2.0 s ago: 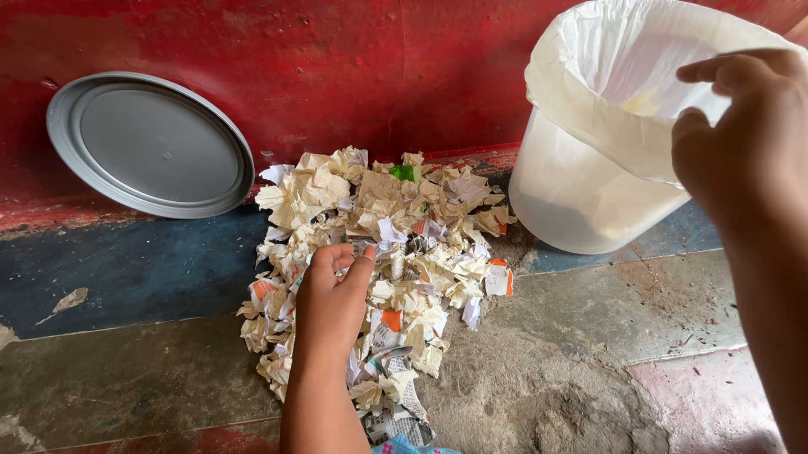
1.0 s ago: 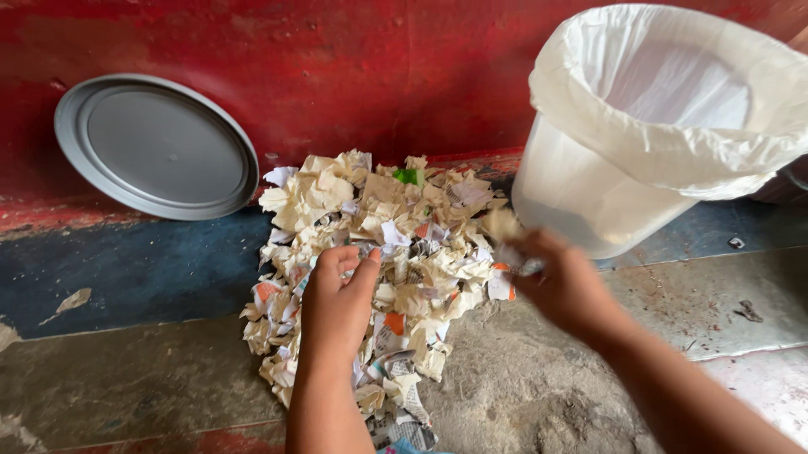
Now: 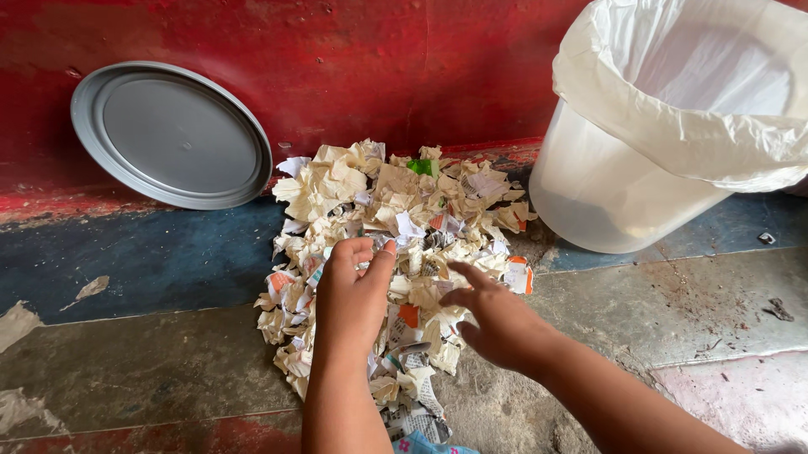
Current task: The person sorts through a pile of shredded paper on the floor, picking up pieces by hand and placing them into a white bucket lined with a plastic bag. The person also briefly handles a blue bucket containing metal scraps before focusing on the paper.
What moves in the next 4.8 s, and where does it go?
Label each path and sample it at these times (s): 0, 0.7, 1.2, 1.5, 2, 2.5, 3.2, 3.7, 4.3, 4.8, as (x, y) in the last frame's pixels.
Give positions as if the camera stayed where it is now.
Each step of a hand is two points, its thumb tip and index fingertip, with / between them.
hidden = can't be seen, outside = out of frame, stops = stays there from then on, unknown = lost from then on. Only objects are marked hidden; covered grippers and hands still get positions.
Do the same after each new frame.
cream and lilac paper scraps: hidden (460, 286) (460, 286) (460, 286) (498, 263) (784, 23) hidden hidden hidden hidden
small pale paper scrap: hidden hidden hidden hidden hidden hidden hidden (525, 266) (739, 79) hidden
right hand: (462, 331)/(440, 304) (540, 227)/(527, 180) (662, 171)/(665, 139) (467, 308)/(464, 248) (496, 265)/(485, 258) (786, 34)/(796, 20) (491, 300)/(475, 271) (516, 263)/(511, 258) (728, 128)/(729, 107) (441, 322)/(414, 307)

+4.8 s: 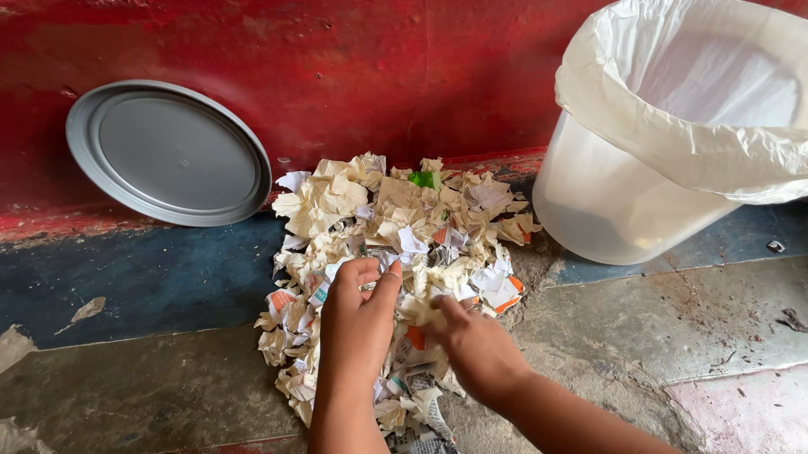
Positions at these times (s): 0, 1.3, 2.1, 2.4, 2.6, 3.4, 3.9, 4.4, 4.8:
newspaper scrap with orange patch: (413, 346) (413, 346) (413, 346) (413, 346) (413, 346) (413, 346) (429, 366) (486, 293) (487, 279)
crumpled cream paper piece: (427, 313) (689, 156) hidden hidden hidden hidden hidden hidden hidden
off-white paper scrap: hidden hidden (463, 364) (536, 227) (686, 129) hidden hidden hidden hidden
right hand: (450, 338)/(422, 323) (654, 170)/(661, 138) (462, 354)/(452, 347) (545, 239)/(544, 238) (663, 125)/(671, 111) (431, 350)/(407, 303) (441, 350)/(431, 340) (503, 284)/(498, 260) (504, 292)/(519, 272)

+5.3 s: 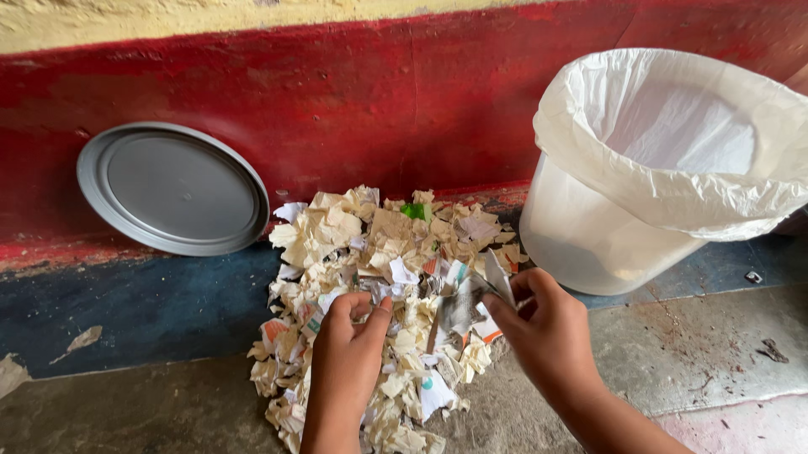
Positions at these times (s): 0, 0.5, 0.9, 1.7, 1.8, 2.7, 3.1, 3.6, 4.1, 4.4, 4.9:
newspaper scrap with orange patch: (470, 300) (652, 122) hidden hidden hidden hidden hidden hidden hidden hidden hidden
left hand: (388, 299)/(371, 305) (389, 301)/(370, 306) (389, 300)/(370, 305) (389, 299)/(370, 301) (388, 300)/(369, 302) (434, 345)/(412, 335) (520, 343)/(491, 334) (532, 321)/(477, 292) (478, 363)/(429, 343) (440, 393)/(395, 370) outside/(342, 445)
right hand: (487, 301)/(508, 300) (675, 145)/(704, 156) (672, 159)/(715, 127) (462, 365)/(462, 318) (467, 352)/(466, 306) (751, 208)/(750, 173) (793, 234)/(784, 206) (762, 264)/(749, 238) (757, 275)/(742, 256) (740, 265)/(724, 248) outside/(787, 262)

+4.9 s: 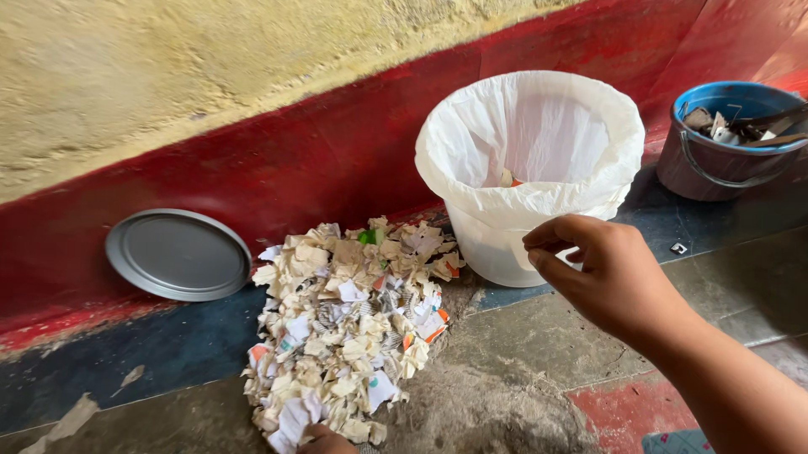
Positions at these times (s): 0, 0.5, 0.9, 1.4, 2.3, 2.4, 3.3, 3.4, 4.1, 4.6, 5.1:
white and lilac paper wad: hidden hidden (322, 402) (329, 395) (428, 165) (465, 153) hidden hidden hidden hidden hidden
left hand: (348, 434)/(318, 427) (347, 409)/(316, 384) (372, 440)/(329, 408) (353, 416)/(348, 408) (442, 175)/(430, 162) (467, 175)/(453, 144) (364, 374)/(367, 362) (365, 364)/(368, 351) (498, 180)/(481, 145) (415, 373)/(396, 341) (411, 368)/(405, 354)
right hand: (532, 257)/(531, 246) (524, 262)/(522, 251) (519, 273)/(516, 262) (520, 275)/(514, 264) (495, 304)/(490, 290) (496, 301)/(491, 289) (497, 303)/(494, 297) (497, 303)/(494, 297) (498, 313)/(496, 302) (498, 312)/(495, 299) (526, 311)/(528, 301)

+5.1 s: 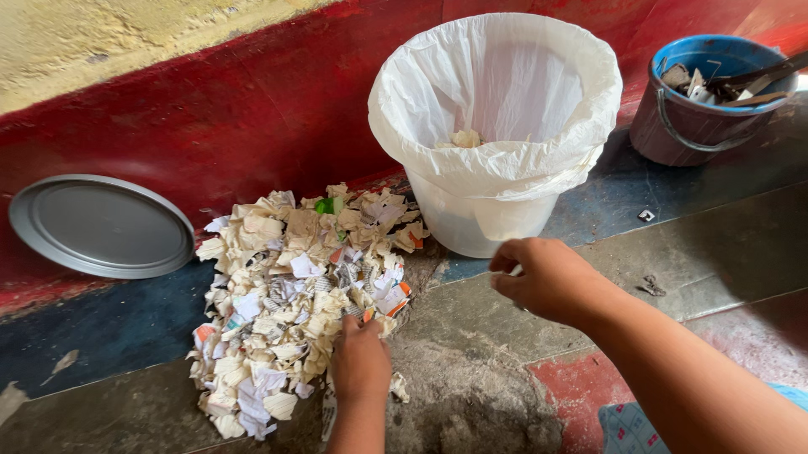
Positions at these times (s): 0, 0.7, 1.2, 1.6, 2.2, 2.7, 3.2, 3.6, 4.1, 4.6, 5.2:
cream paper wad: (361, 320) (344, 311) (457, 104) hidden hidden hidden hidden hidden hidden hidden hidden
small crumpled cream scrap: (399, 387) (399, 387) (399, 387) (399, 387) (399, 387) (407, 369) (385, 204) hidden hidden hidden hidden
white paper scrap with teal dot: hidden hidden hidden (354, 363) (354, 363) (354, 363) (354, 363) (354, 363) (350, 337) (345, 306) (375, 277)
left hand: (382, 344)/(377, 331) (349, 321)/(347, 316) (444, 115)/(443, 99) (331, 268)/(332, 252) (336, 284)/(338, 279) (326, 279)/(333, 274) (329, 286)/(333, 283) (351, 310)/(347, 312) (393, 361)/(370, 357) (355, 290)/(367, 289) (352, 286)/(381, 271)
right hand: (498, 285)/(501, 274) (478, 307)/(494, 307) (517, 165)/(521, 110) (420, 265)/(403, 249) (412, 398)/(372, 345) (413, 369)/(410, 363) (399, 214)/(392, 208) (464, 159)/(456, 133) (393, 218)/(384, 204) (352, 335)/(329, 264) (369, 291)/(371, 263)

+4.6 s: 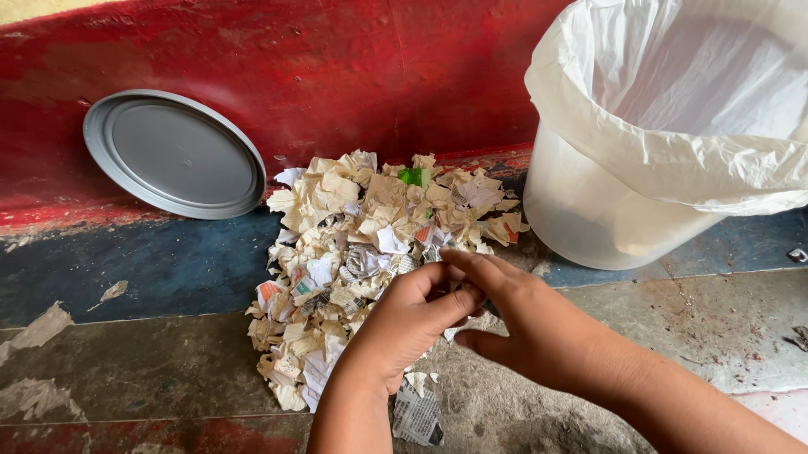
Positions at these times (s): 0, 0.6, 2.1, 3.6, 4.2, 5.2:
white paper scrap with teal dot: (457, 303) (501, 277) hidden hidden hidden hidden
crinkled cream paper piece: hidden hidden (412, 290) (707, 92) hidden hidden
torn cream paper piece: hidden hidden hidden hidden (426, 321) (602, 132)
left hand: (474, 288)/(480, 288) (490, 285)/(503, 270) (429, 314)/(398, 309) (450, 334)/(432, 355) (439, 327)/(412, 336) (440, 270)/(439, 278)
right hand: (462, 339)/(444, 251) (484, 290)/(482, 257) (587, 165)/(581, 156) (703, 106)/(698, 93) (581, 183)/(580, 164) (589, 168)/(620, 158)

